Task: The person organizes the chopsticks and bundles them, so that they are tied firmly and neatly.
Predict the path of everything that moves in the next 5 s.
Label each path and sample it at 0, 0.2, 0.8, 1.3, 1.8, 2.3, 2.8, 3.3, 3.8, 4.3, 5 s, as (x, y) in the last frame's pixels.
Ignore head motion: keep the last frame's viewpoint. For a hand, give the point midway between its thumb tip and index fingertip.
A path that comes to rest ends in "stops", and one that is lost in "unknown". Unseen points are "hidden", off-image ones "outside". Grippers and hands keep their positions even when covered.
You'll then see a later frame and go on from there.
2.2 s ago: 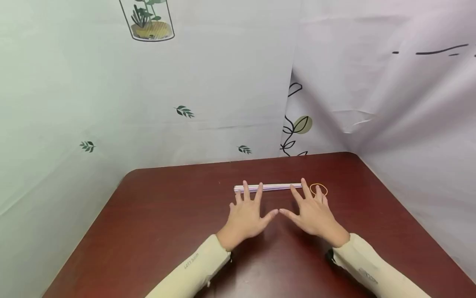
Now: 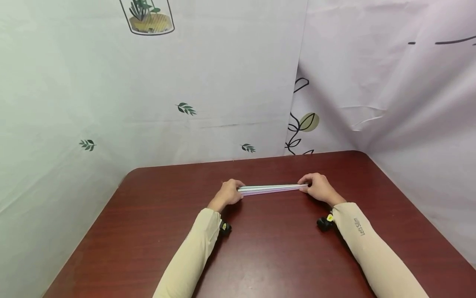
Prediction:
bundle of pastel chopsticks: (273, 189) (273, 189) (273, 189) (273, 190) (274, 191) (274, 188) (277, 182) (279, 176) stops
left hand: (240, 193) (240, 194) (241, 194) (241, 195) (240, 195) (241, 193) (248, 189) (250, 180) (251, 178) (252, 179) (248, 177)
right hand: (298, 188) (298, 186) (298, 189) (297, 191) (297, 192) (298, 191) (297, 189) (300, 178) (302, 174) stops

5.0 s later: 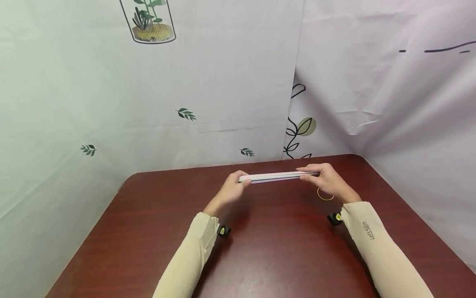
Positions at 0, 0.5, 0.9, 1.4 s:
right hand: (297, 176) (284, 173) (287, 172) (287, 175)

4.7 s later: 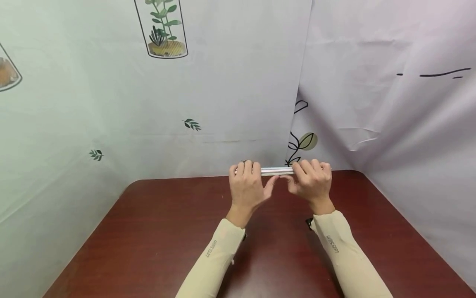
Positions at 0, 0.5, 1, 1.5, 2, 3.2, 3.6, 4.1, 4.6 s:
bundle of pastel chopsticks: (280, 171) (277, 170) (275, 168) (271, 166) (272, 164) (276, 168) (275, 169) (262, 159) (262, 158)
yellow rubber band: (330, 209) (330, 209) (330, 209) (326, 208) (322, 190) (304, 161) (298, 167) (288, 170) (292, 163)
left hand: (262, 174) (258, 172) (256, 172) (252, 169) (252, 170) (255, 173) (255, 172) (242, 167) (242, 166)
right hand: (289, 171) (284, 169) (301, 161) (328, 205) (319, 185) (299, 159) (294, 166) (281, 177) (288, 160)

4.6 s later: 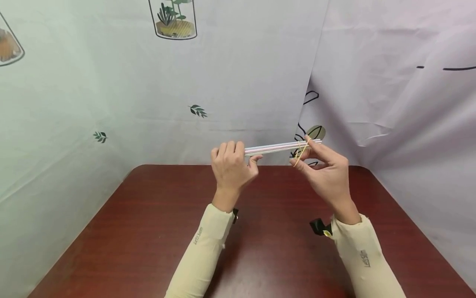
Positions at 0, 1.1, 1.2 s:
yellow rubber band: (300, 155) (311, 150) (310, 151)

